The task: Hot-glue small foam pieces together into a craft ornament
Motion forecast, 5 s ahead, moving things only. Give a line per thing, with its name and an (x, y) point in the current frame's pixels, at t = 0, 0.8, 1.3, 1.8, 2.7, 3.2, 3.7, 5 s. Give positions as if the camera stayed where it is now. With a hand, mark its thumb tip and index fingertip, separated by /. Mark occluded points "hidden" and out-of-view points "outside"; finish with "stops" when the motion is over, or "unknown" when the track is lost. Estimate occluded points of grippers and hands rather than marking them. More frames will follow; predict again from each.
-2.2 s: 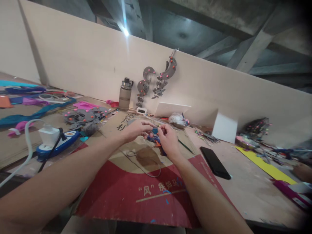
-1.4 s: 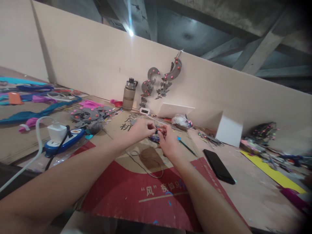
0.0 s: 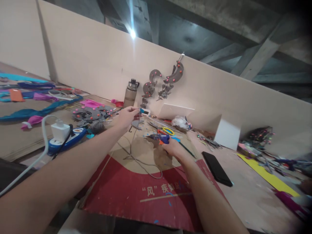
blue hot glue gun: (163, 138) (167, 124) (166, 124) (166, 125) (167, 124) (167, 124) (166, 133) (161, 142)
small teal foam piece on a string: (142, 111) (150, 119) (151, 120) (151, 120) (150, 119) (150, 118) (148, 117) (161, 129)
left hand: (140, 110)/(139, 111) (149, 118)/(148, 119) (151, 119)/(149, 120) (151, 119)/(148, 120) (150, 118)/(148, 119) (149, 117)/(147, 118) (147, 117)/(147, 118) (162, 129)/(161, 128)
right hand: (162, 145)/(164, 146) (162, 133)/(162, 128) (162, 133)/(162, 126) (163, 133)/(163, 125) (163, 133)/(163, 125) (163, 133)/(163, 126) (161, 138)/(163, 140) unknown

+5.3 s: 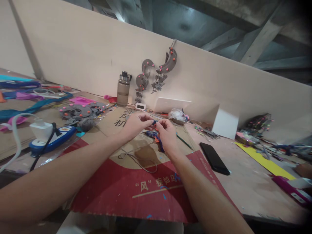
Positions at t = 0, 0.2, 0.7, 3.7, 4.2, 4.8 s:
left hand: (155, 122)/(154, 122) (153, 120)/(153, 122) (153, 120)/(152, 121) (144, 122)/(143, 124) (149, 121)/(150, 124) (153, 126)/(154, 126)

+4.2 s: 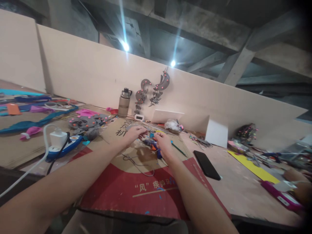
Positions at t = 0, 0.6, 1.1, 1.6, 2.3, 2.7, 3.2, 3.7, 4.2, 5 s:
blue hot glue gun: (154, 145) (154, 145) (154, 145) (154, 145) (154, 145) (154, 145) (154, 145) (162, 128) (158, 128) (157, 128)
small teal foam piece on a string: (152, 135) (151, 135) (151, 136) (152, 136) (143, 129) (126, 117) (132, 118) (138, 123) (140, 123) (141, 123)
left hand: (148, 130)/(149, 133) (151, 135)/(151, 135) (152, 134)/(152, 136) (153, 136)/(154, 135) (142, 131)/(144, 132) (126, 116)/(126, 117) (132, 117)/(131, 118) (138, 121)/(137, 123) (140, 122)/(138, 123) (142, 122)/(140, 124)

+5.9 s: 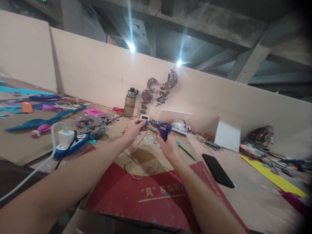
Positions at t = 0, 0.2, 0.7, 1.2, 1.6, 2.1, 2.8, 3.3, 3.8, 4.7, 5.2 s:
blue hot glue gun: (164, 128) (164, 128) (164, 128) (166, 129) (163, 140) (160, 148) (160, 148) (160, 148) (160, 148) (159, 147) (169, 129)
small teal foam piece on a string: (147, 123) (147, 124) (147, 124) (145, 121) (148, 123) (152, 128) (159, 132) (160, 135) (158, 132) (139, 115) (144, 120)
left hand: (147, 122)/(145, 123) (148, 123)/(146, 124) (148, 122)/(146, 124) (145, 119)/(143, 121) (148, 122)/(148, 123) (151, 128)/(152, 128) (157, 132)/(159, 131) (160, 135)/(161, 135) (158, 131)/(158, 133) (138, 115)/(137, 115) (144, 120)/(143, 120)
right hand: (159, 135)/(160, 132) (159, 135)/(160, 133) (159, 135)/(160, 132) (160, 136)/(161, 135) (158, 145)/(162, 149) (163, 134)/(163, 139) (162, 133)/(162, 131) (162, 133)/(161, 135) (161, 133)/(161, 135) (158, 151)/(167, 153) (163, 136)/(165, 134)

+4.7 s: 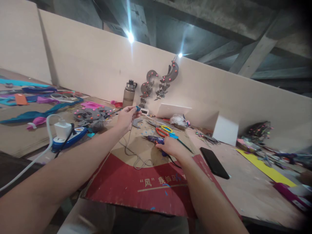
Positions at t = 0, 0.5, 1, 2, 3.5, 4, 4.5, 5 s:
blue hot glue gun: (158, 140) (168, 122) (163, 123) (162, 123) (162, 124) (162, 124) (166, 122) (159, 137)
small teal foam piece on a string: (138, 109) (142, 113) (147, 117) (148, 118) (148, 118) (148, 117) (145, 115) (149, 117)
left hand: (137, 108)/(136, 108) (142, 113)/(141, 114) (147, 117)/(145, 117) (147, 118)/(147, 118) (148, 117)/(147, 118) (148, 117)/(146, 118) (146, 115)/(145, 116) (147, 117)/(148, 118)
right hand: (157, 144)/(165, 146) (162, 129)/(164, 128) (157, 129)/(157, 127) (156, 130)/(156, 127) (156, 130)/(156, 126) (156, 130)/(156, 127) (160, 128)/(160, 130) (160, 135)/(166, 139)

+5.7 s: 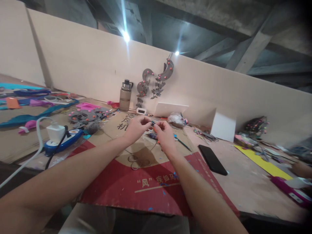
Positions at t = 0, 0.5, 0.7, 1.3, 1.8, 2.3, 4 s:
blue hot glue gun: (154, 136) (154, 136) (154, 136) (154, 136) (154, 136) (154, 136) (160, 136)
small teal foam piece on a string: (153, 124) (155, 125) (155, 126) (154, 126) (154, 127) (155, 127) (136, 111)
left hand: (152, 124)/(152, 123) (154, 125)/(156, 124) (155, 126)/(157, 125) (154, 126)/(154, 127) (154, 126)/(154, 127) (155, 126)/(155, 127) (134, 110)/(133, 111)
right hand: (155, 125)/(156, 126) (158, 124)/(158, 125) (159, 124)/(158, 125) (157, 125)/(157, 127) (157, 126)/(158, 128) (158, 126)/(157, 128) (159, 140)/(161, 142)

